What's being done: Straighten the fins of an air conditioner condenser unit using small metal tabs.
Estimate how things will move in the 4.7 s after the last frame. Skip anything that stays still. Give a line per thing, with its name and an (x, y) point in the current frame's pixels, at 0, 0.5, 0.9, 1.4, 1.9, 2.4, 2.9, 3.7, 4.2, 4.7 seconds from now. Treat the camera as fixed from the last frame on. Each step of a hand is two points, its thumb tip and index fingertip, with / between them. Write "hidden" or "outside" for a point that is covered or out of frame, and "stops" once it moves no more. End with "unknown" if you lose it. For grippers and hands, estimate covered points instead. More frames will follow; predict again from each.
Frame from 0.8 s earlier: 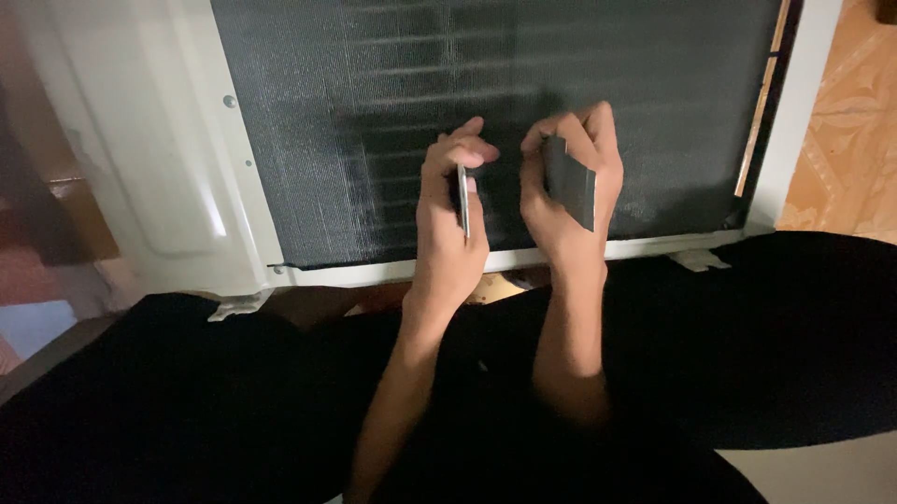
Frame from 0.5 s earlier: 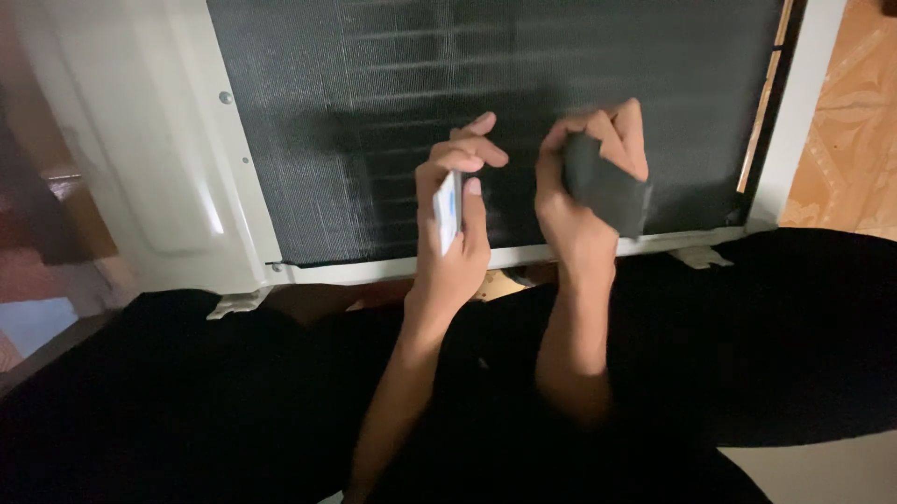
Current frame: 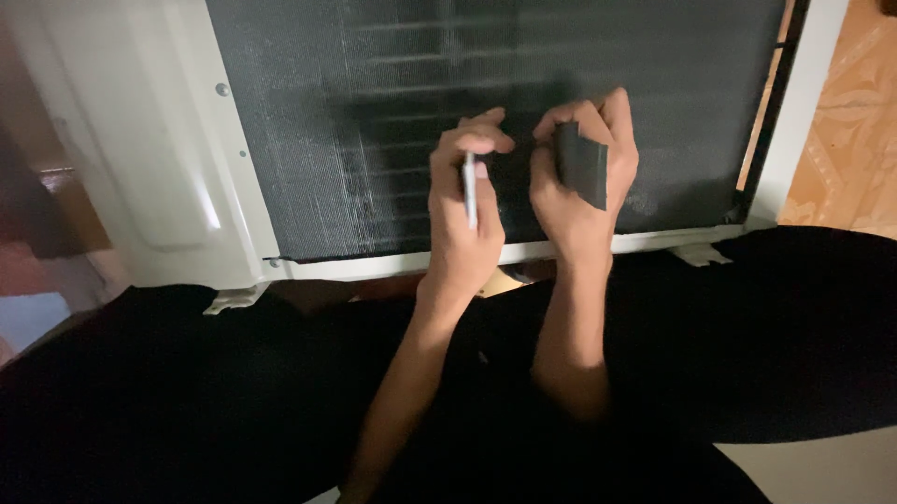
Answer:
metal tab with white and blue label: (469, 189) (428, 178) (413, 107) outside (406, 24) outside (451, 3) (445, 13) (401, 4) outside
dark gray metal tab: (582, 164) (613, 162) (613, 89) outside (602, 31) (567, 34) (601, 28) (598, 23) (631, 19) (635, 3)
left hand: (487, 167)/(492, 141) (480, 165)/(482, 146) outside (455, 29)/outside (462, 62)/(437, 4) (514, 42)/outside (501, 49)/outside (499, 68)/outside (460, 46)/(428, 7) (449, 42)/outside
right hand: (546, 153)/(545, 137) (557, 140)/(565, 136) outside outside (515, 75)/(555, 63) (485, 128)/(528, 64) (503, 101)/(552, 69) (511, 91)/(552, 65) (527, 67)/(582, 56) (538, 39)/(585, 29)

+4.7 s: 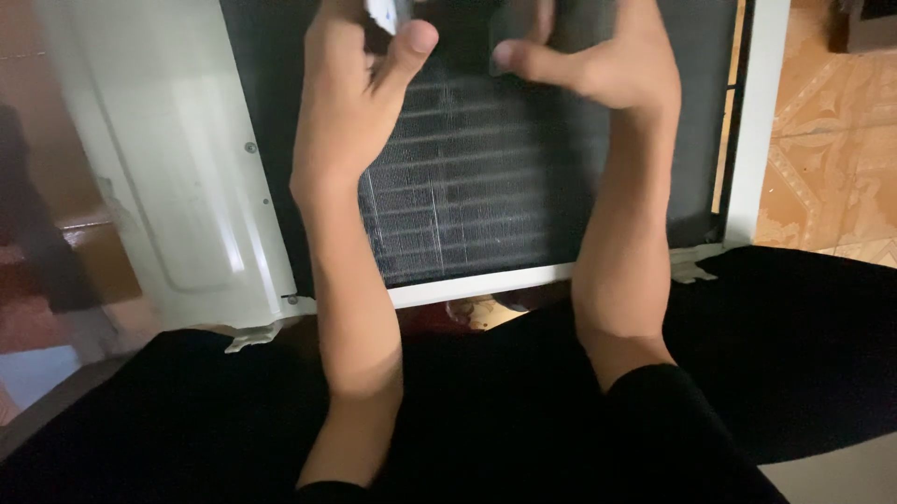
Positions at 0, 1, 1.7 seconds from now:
left hand: (427, 44)/(402, 14) (425, 63)/(417, 22) (420, 60)/(412, 20)
right hand: (506, 59)/(543, 46) (500, 61)/(522, 26) (507, 52)/(529, 33)

